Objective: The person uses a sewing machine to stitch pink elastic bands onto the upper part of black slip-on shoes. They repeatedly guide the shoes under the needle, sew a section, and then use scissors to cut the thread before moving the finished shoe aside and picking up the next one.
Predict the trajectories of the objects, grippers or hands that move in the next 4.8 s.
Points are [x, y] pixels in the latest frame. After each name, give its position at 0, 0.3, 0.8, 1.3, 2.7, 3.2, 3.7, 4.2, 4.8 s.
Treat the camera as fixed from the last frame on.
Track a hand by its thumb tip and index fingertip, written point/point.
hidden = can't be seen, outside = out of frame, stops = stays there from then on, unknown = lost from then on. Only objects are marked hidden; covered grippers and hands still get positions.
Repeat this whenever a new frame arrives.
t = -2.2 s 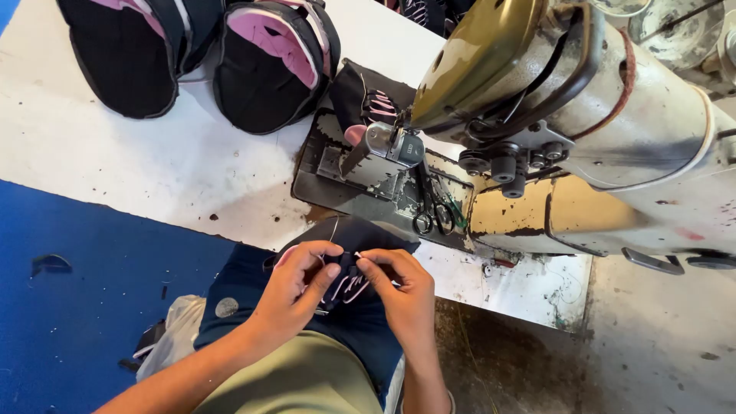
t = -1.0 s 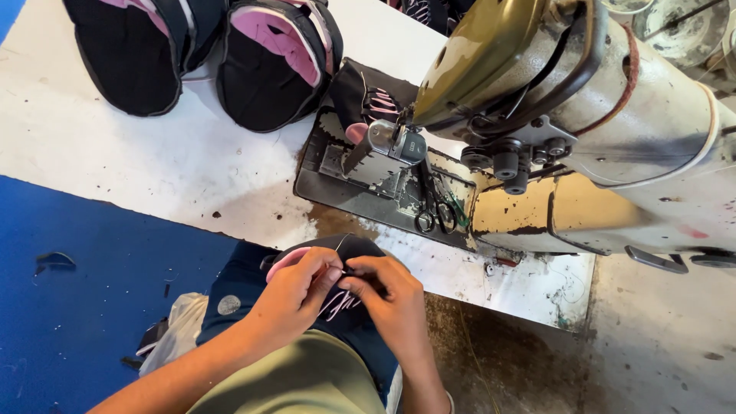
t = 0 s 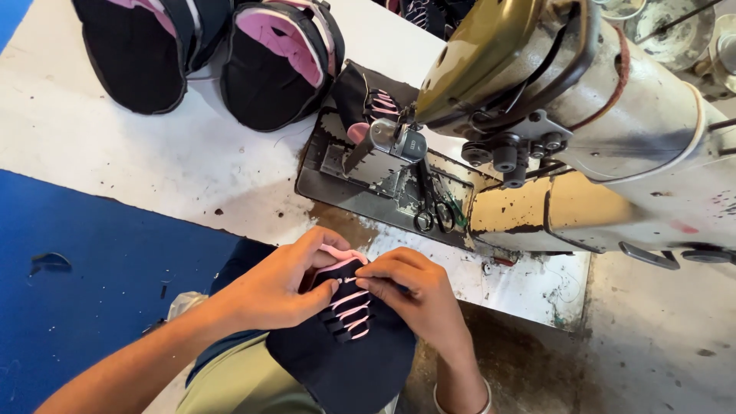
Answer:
black shoe upper with pink laces: [343, 324] [339, 325] [337, 329] [352, 331] [383, 190] [379, 196] [380, 191] [388, 188] [388, 190]
metal sewing machine lever: [650, 256] [650, 256] [650, 256] [650, 256] [650, 256] [650, 256] [650, 256] [624, 264] [636, 262]
left hand: [334, 285]/[344, 252] [330, 282]/[342, 249] [337, 287]/[337, 257] [343, 294]/[349, 255] [387, 144]/[386, 131] [388, 142]/[388, 134] [387, 137]/[386, 131] stops
right hand: [362, 288]/[362, 271] [359, 286]/[357, 272] [379, 278]/[381, 259] [365, 291]/[377, 283] [409, 152]/[414, 139] [413, 162]/[410, 156] [414, 151]/[402, 150] [559, 237]/[600, 251] [579, 231]/[625, 247]

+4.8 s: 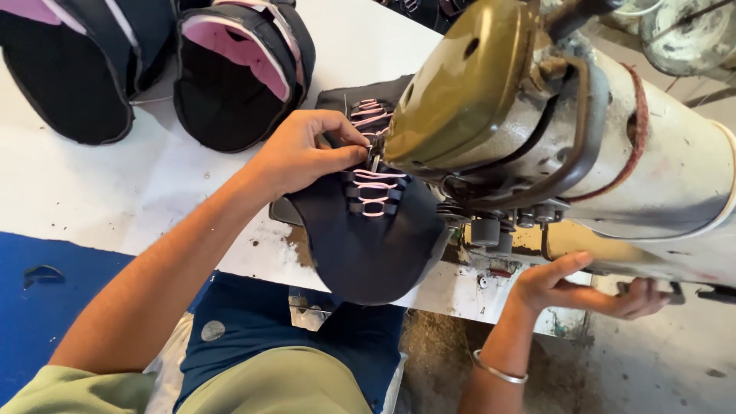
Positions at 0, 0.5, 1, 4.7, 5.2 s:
black shoe upper with pink laces: [363, 219] [363, 213] [357, 224] [383, 116] [383, 116]
black shoe upper with pink laces: [230, 85] [230, 85] [230, 85] [215, 118] [237, 206]
metal sewing machine lever: [651, 293] [664, 289] [676, 294] stops
left hand: [360, 154]/[361, 149] [361, 148]/[358, 146] [355, 158]/[356, 155] [301, 123]/[268, 83] [263, 207]/[249, 171]
right hand: [587, 253]/[639, 274] [603, 248]/[646, 267] [621, 276]/[643, 289] unknown

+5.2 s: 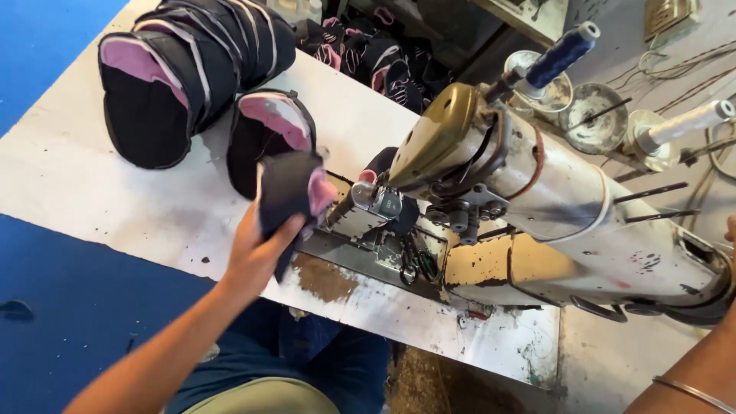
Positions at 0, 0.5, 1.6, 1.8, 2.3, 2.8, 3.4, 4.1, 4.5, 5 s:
black shoe upper with pink laces: [293, 205] [292, 275] [285, 321] [289, 323] [303, 303] [305, 292] [311, 289] [322, 303] [311, 334] [308, 305]
left hand: [297, 219]/[289, 193] [266, 284]/[253, 281] [251, 313]/[283, 279] [251, 313]/[283, 284] [283, 303]/[296, 281] [300, 328]/[298, 275] [306, 321]/[298, 269] [301, 312]/[301, 272] [291, 342]/[299, 284] [305, 317]/[304, 296]

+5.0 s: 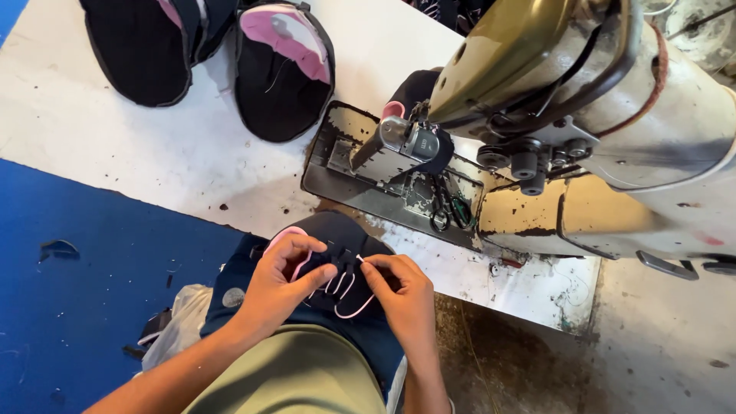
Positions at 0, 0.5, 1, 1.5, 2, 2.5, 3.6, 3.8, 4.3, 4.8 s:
black shoe upper with pink laces: [331, 262] [331, 267] [338, 270] [341, 262] [347, 269] [346, 263] [341, 264] [340, 269] [347, 285] [341, 326]
left hand: [329, 275]/[326, 252] [333, 273]/[329, 259] [317, 287]/[333, 236] [327, 269]/[333, 253] [330, 305]/[338, 258] [325, 278]/[331, 233] [334, 266]/[342, 243] [338, 270]/[346, 253] [346, 282]/[340, 254] [332, 276]/[347, 253]
right hand: [366, 269]/[368, 263] [353, 272]/[360, 257] [472, 238]/[460, 233] [353, 293]/[355, 284] [348, 303]/[348, 293] [337, 293]/[343, 281] [359, 269]/[361, 259] [356, 271]/[370, 263] [385, 254]/[386, 249] [369, 281]/[360, 270]

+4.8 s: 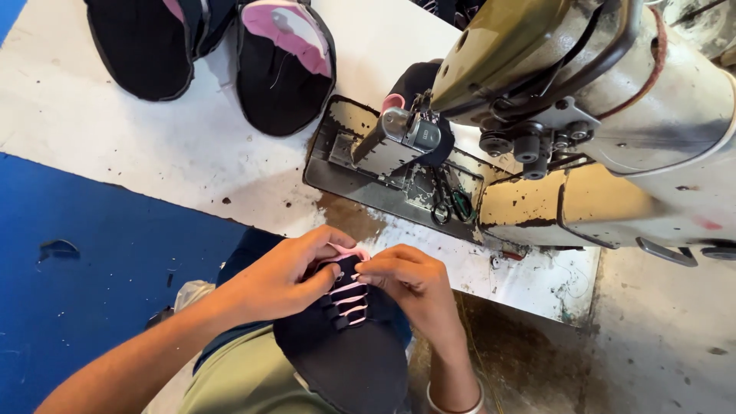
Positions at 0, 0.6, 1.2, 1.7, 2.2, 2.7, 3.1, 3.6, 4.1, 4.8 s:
black shoe upper with pink laces: [345, 322] [344, 329] [357, 311] [378, 203] [381, 210] [375, 210] [380, 201] [380, 209] [385, 203] [382, 203]
metal sewing machine lever: [667, 253] [667, 253] [667, 253] [667, 253] [667, 253] [667, 253] [658, 255] [650, 263] [623, 264] [624, 258]
left hand: [336, 272]/[351, 249] [342, 285]/[347, 253] [360, 259]/[360, 227] [393, 137]/[391, 106] [397, 138]/[397, 123] [393, 135]/[392, 125] [389, 134]/[388, 126] [388, 139]/[388, 130] [390, 137]/[387, 132] [389, 133]/[385, 128]
right hand: [372, 277]/[363, 266] [361, 289]/[360, 272] [381, 260]/[388, 257] [413, 149]/[423, 137] [445, 158]/[465, 150] [474, 180]/[506, 182] [601, 232]/[653, 243] [592, 231]/[631, 245] [563, 242]/[596, 251] [565, 240]/[593, 249]

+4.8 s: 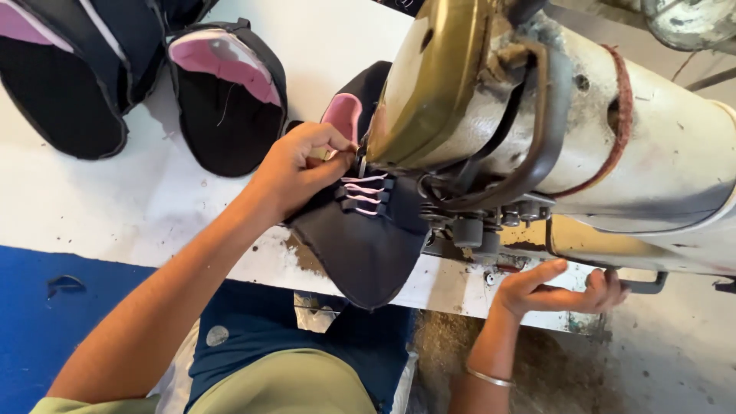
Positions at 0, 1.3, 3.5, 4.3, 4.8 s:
black shoe upper with pink laces: [355, 103] [404, 6] hidden hidden hidden
black shoe upper with pink laces: [361, 221] [359, 103] stops
black shoe upper with pink laces: [228, 100] [228, 100] [228, 100] [228, 100] [296, 261]
black-handled scissors: hidden [430, 243] [427, 207] stops
metal sewing machine lever: [633, 284] [694, 278] stops
left hand: [349, 158]/[345, 153] [396, 63]/[393, 43] [313, 189]/[312, 174] [282, 284]/[290, 317] [281, 256]/[269, 206]
right hand: [565, 256]/[598, 266] [440, 241]/[413, 254] unknown

